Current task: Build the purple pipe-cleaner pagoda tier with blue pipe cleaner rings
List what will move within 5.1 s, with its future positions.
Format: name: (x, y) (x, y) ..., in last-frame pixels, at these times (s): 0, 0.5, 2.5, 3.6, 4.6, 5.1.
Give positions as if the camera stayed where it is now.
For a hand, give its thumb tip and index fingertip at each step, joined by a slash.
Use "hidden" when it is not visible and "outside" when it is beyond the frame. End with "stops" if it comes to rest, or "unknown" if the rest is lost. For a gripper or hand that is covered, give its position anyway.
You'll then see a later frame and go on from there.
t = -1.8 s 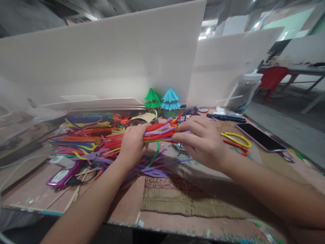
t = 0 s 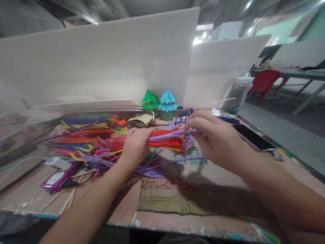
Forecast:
bunch of purple pipe cleaners: (175, 134) (232, 106) (243, 123) (173, 135) (218, 117) (260, 101)
right hand: (193, 128)/(184, 133) (269, 112)/(226, 74) (203, 140)/(201, 142) (198, 138)/(185, 135) unknown

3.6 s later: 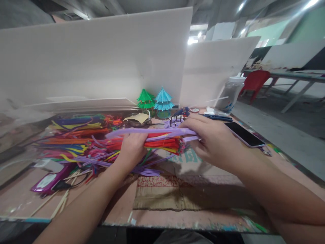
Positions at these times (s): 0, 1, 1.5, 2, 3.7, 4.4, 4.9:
bundle of multicolored pipe cleaners: (143, 142) (138, 137) (141, 134) (143, 136) stops
bunch of purple pipe cleaners: (168, 133) (209, 115) (247, 98) (172, 142) (215, 119) (174, 140) (269, 92)
left hand: (143, 141)/(151, 131) (140, 138)/(146, 125) (142, 138)/(145, 127) (145, 141)/(146, 129) (146, 139)/(147, 128) (147, 142)/(150, 131) (146, 140)/(148, 129)

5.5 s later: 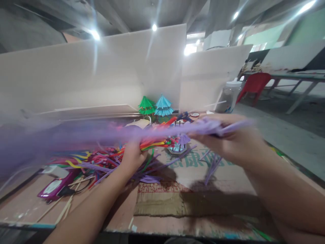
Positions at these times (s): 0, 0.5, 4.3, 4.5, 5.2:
bundle of multicolored pipe cleaners: (146, 142) (147, 141) (87, 141) stops
bunch of purple pipe cleaners: (201, 128) (162, 148) (171, 173) (159, 177) (162, 174)
blue pipe cleaner: hidden hidden (134, 150) (134, 150) (138, 143)
left hand: (146, 146)/(149, 135) (150, 145)/(150, 134) (138, 184)/(148, 177) (132, 176)/(138, 169) (143, 138)/(142, 139)
right hand: (196, 132)/(197, 136) (170, 146)/(169, 146) (194, 177)/(186, 168) (176, 185)/(166, 170) (182, 171)/(171, 170)

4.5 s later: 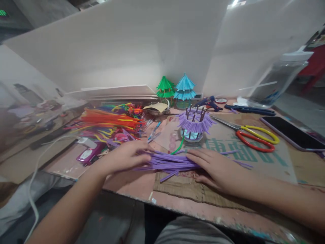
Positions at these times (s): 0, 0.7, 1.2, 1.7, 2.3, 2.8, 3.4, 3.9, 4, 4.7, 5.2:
bunch of purple pipe cleaners: (180, 163) (182, 160) (199, 156) stops
blue pipe cleaner: (154, 131) (159, 126) (220, 97) (202, 84) (223, 99) (221, 99) (220, 101) (229, 92) (230, 92) (229, 93) (236, 91)
left hand: (152, 157)/(158, 152) (164, 121)/(163, 122) (214, 74)/(201, 81) (190, 76)/(182, 84) (198, 94)/(186, 98) (198, 115)/(197, 111) (194, 112)/(196, 111) (187, 110)/(191, 111) (186, 112)/(191, 112) (190, 115)/(194, 116) (183, 126)/(181, 102)
right hand: (197, 173)/(187, 157) (204, 160)/(191, 157) (223, 124)/(212, 112) (234, 98)/(217, 105) (233, 106)/(222, 106) (229, 96)/(222, 101) (224, 100)/(220, 103) (234, 94)/(230, 97) (234, 94)/(230, 98) (233, 94)/(230, 97) (226, 96)/(221, 98)

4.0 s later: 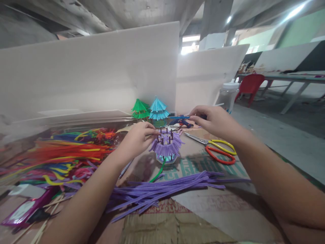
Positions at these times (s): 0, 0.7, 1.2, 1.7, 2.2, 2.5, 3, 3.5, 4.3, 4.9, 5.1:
blue pipe cleaner: (186, 117) (185, 118) (190, 117) (191, 122) (199, 134) (197, 119) (177, 129) (174, 131) (186, 118) (174, 130) (175, 128)
purple pipe-cleaner pagoda: (167, 146) (167, 147) (167, 145) (172, 146) (173, 142) (173, 142) (172, 143) (172, 143) (174, 142) (171, 143) (170, 141)
left hand: (155, 135)/(160, 134) (158, 138)/(162, 139) (154, 149)/(153, 124) (164, 158)/(165, 127) (172, 149)/(161, 125) (167, 145)/(161, 128) (161, 130)/(162, 131) (164, 134)/(164, 133) (165, 143)/(165, 138) (167, 145)/(162, 143) (164, 143)/(162, 139)
right hand: (191, 118)/(189, 120) (190, 118)/(189, 120) (185, 120)/(182, 121) (184, 125)/(183, 131) (182, 123)/(179, 126) (189, 113)/(185, 117) (177, 128)/(176, 129) (176, 131)/(173, 132) (189, 119)/(187, 119) (180, 129)/(176, 130) (181, 127)/(177, 128)

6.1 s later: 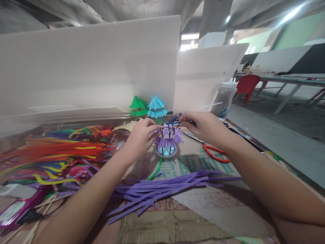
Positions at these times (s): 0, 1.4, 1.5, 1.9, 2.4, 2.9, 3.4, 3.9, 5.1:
blue pipe cleaner: (177, 123) (189, 124) (188, 124) (186, 127) (187, 128) (191, 118) (186, 120) (186, 119) (180, 127)
purple pipe-cleaner pagoda: (168, 140) (174, 143) (173, 143) (172, 143) (172, 143) (172, 142) (171, 142) (173, 144) (172, 145)
left hand: (160, 132)/(162, 128) (163, 151)/(168, 127) (162, 148)/(165, 126) (162, 136)/(160, 135) (163, 137)/(161, 140) (161, 134)/(161, 126) (157, 129)/(161, 122) (168, 141)/(168, 140) (165, 135)/(164, 128)
right hand: (184, 122)/(179, 123) (180, 127)/(175, 130) (179, 128)/(176, 133) (180, 132)/(182, 136) (182, 132)/(183, 136) (183, 119)/(177, 121) (180, 121)/(173, 119) (189, 120)/(181, 119) (186, 126)/(181, 128)

